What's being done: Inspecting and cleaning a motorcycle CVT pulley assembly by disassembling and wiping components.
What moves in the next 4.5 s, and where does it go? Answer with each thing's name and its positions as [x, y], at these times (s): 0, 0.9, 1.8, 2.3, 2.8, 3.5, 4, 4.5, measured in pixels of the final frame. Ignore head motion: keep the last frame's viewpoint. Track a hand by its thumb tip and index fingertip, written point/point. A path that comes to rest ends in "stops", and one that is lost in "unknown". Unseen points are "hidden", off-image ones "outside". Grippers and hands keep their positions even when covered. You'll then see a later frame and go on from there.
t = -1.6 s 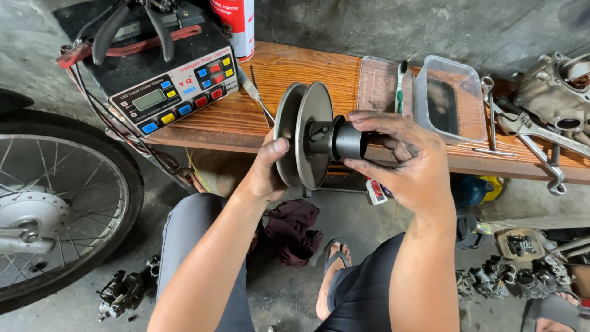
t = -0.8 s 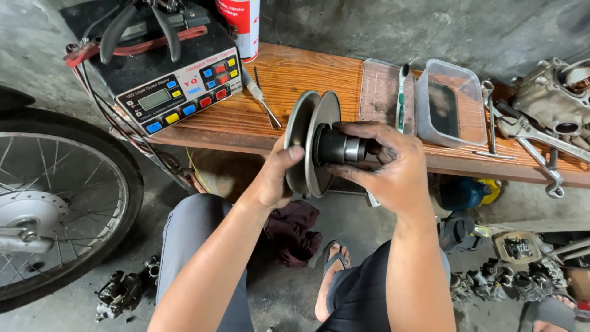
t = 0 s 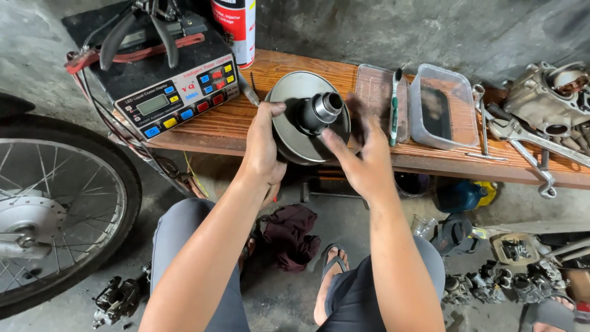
metal CVT pulley assembly: [305, 117] [314, 98] [315, 106] stops
black metal sleeve collar: [312, 113] [319, 91] [317, 99] stops
maroon cloth rag: [288, 237] [288, 237] [288, 237] [288, 237] [288, 237] [305, 106] [299, 145] [317, 164]
left hand: [281, 104]/[289, 110] [286, 79]/[279, 82] [306, 111]/[299, 90] [325, 82]/[316, 46] [302, 93]/[294, 79] [286, 124]/[286, 119] [293, 125]/[290, 119] [308, 116]/[316, 109]
right hand: [320, 133]/[344, 100] [352, 95]/[346, 84] [329, 113]/[336, 101] [357, 69]/[370, 46] [326, 93]/[328, 80] [313, 130]/[316, 126] [321, 129]/[319, 131] [362, 124]/[362, 118]

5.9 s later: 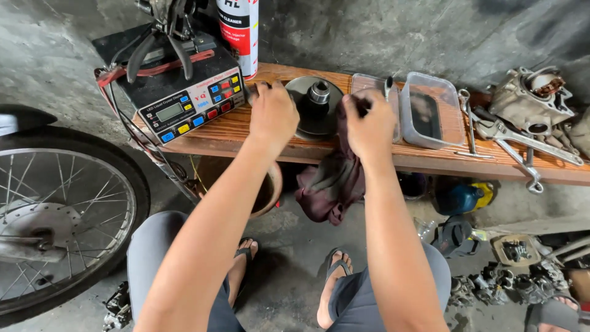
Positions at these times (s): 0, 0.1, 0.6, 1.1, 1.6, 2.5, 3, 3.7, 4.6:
metal CVT pulley assembly: [313, 108] [313, 108] [322, 103] [309, 114] [299, 123] [300, 122] [305, 132] [300, 143] [292, 123]
black metal sleeve collar: [316, 102] [316, 102] [325, 100] [311, 113] [305, 124] [305, 123] [307, 136] [301, 148] [297, 127]
maroon cloth rag: [334, 177] [333, 177] [339, 179] [338, 181] [317, 182] [321, 186] [329, 185] [323, 190] [311, 194]
left hand: [288, 100]/[278, 92] [287, 98]/[284, 96] [296, 85]/[295, 81] [281, 102]/[279, 95] [271, 110]/[273, 110] [265, 114]/[272, 111] [276, 122]/[275, 108] [269, 122]/[274, 117] [249, 120]/[260, 106]
right hand: [344, 98]/[353, 102] [344, 108]/[350, 108] [356, 107]/[356, 111] [349, 108]/[351, 109] [329, 122]/[324, 111] [332, 123]/[333, 111] [338, 123]/[335, 113] [330, 132]/[329, 125] [324, 131]/[322, 121]

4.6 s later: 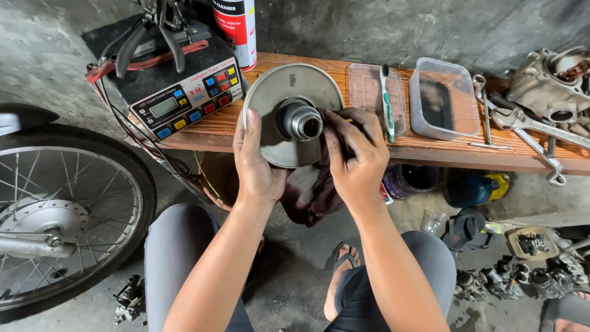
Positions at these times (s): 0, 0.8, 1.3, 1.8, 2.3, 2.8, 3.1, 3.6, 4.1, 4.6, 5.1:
metal CVT pulley assembly: [293, 115] [298, 115] [301, 124] [299, 116] [300, 129] [301, 117] [299, 126] [291, 115] [286, 114] [281, 117] [303, 128]
black metal sleeve collar: [298, 119] [304, 118] [307, 128] [305, 120] [304, 131] [304, 120] [303, 128] [298, 117] [296, 118] [295, 119] [324, 135]
maroon cloth rag: [312, 192] [311, 194] [314, 195] [308, 196] [317, 200] [304, 195] [308, 199] [304, 204] [298, 215] [319, 192] [327, 198]
left hand: [249, 112]/[260, 96] [259, 120]/[262, 95] [277, 118]/[272, 95] [269, 120]/[266, 98] [268, 112]/[263, 104] [255, 107]/[261, 84] [260, 106]/[266, 105] [256, 116]/[252, 107] [269, 125]/[251, 100] [282, 125]/[249, 96] [303, 151]/[288, 114]
right hand: [327, 123]/[325, 112] [331, 124]/[329, 119] [334, 122]/[337, 112] [324, 132]/[329, 127] [330, 125]/[330, 122] [326, 129]/[328, 127] [327, 127]/[329, 122] [312, 139]/[317, 135] [295, 154]/[292, 147] [335, 140]/[340, 129] [340, 127]/[343, 123]

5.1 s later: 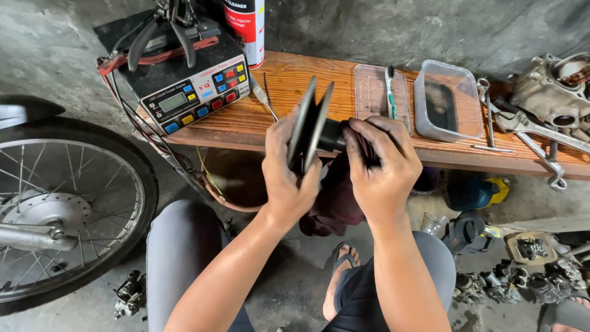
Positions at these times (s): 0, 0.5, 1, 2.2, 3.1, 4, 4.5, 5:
metal CVT pulley assembly: [311, 127] [298, 119] [321, 130] [335, 143] [321, 132] [308, 126] stops
black metal sleeve collar: [331, 135] [317, 127] hidden [349, 155] hidden [325, 131] [322, 130] [318, 132]
maroon cloth rag: [334, 197] [317, 205] [332, 202] [352, 200] [334, 196] [320, 202] stops
left hand: [309, 151]/[296, 113] [304, 144]/[282, 111] [319, 153]/[309, 120] [325, 167]/[301, 150] [321, 152]/[308, 124] [299, 154]/[278, 110] [294, 152]/[275, 108] [283, 152]/[270, 103]
right hand: [347, 127]/[351, 123] [324, 147]/[323, 142] [348, 136]/[349, 136] [358, 128]/[361, 129] [332, 145]/[336, 151] [324, 156]/[317, 160] [324, 164]/[318, 167] [338, 149]/[344, 156]

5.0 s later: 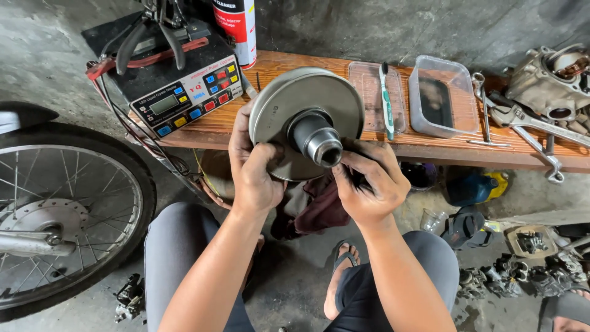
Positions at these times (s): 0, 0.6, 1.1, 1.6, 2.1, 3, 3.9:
metal CVT pulley assembly: [306, 124] [312, 136] [316, 141] [317, 140] [313, 135] [318, 137] [323, 141]
black metal sleeve collar: [312, 132] [319, 151] [325, 163] [328, 158] [326, 148] [330, 161] [337, 157]
maroon cloth rag: [315, 205] [326, 204] [336, 206] [326, 204] [327, 203] [329, 200] [329, 197]
left hand: [277, 153]/[263, 103] [282, 159]/[280, 109] [289, 164]/[302, 122] [295, 161]/[297, 115] [292, 159]/[277, 112] [309, 159]/[301, 119] [317, 158]/[314, 124]
right hand: [331, 149]/[338, 155] [350, 138]/[347, 142] [347, 144]/[348, 149] [350, 144]/[342, 143] [338, 150]/[345, 137] [351, 144]/[345, 149] [341, 137]/[351, 132]

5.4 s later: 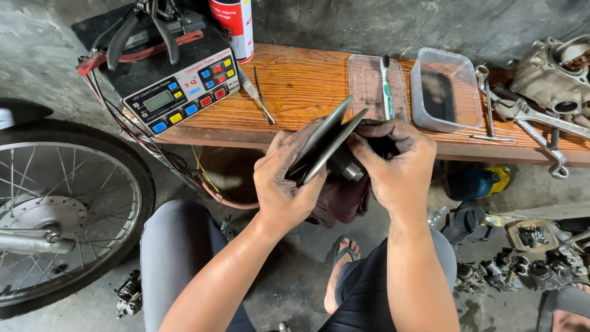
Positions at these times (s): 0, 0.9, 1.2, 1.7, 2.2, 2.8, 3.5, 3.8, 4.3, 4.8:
metal CVT pulley assembly: [325, 141] [325, 139] [317, 127] [315, 135] [308, 134] [308, 148] [313, 153] [317, 154] [320, 143] [312, 139]
black metal sleeve collar: [340, 160] [340, 155] [332, 145] [317, 148] [311, 150] [313, 171] [314, 182] hidden hidden hidden
maroon cloth rag: [339, 197] [340, 198] [331, 198] [373, 166] [345, 182] [350, 181] [340, 196] [342, 196] [338, 190] [336, 183]
left hand: [322, 158]/[319, 126] [320, 157]/[311, 122] [306, 150]/[287, 115] [288, 145]/[276, 99] [283, 145]/[271, 102] [298, 166]/[295, 132] [310, 170]/[316, 143] [322, 169]/[327, 147] [317, 155]/[302, 112] [301, 144]/[297, 132]
right hand: [348, 139]/[360, 141] [350, 136]/[364, 131] [350, 131]/[361, 131] [420, 112]/[432, 111] [364, 127]/[366, 117] [368, 140]/[376, 130] [350, 153]/[368, 134] [351, 144]/[361, 121] [367, 138]/[369, 121] [365, 138]/[372, 124]

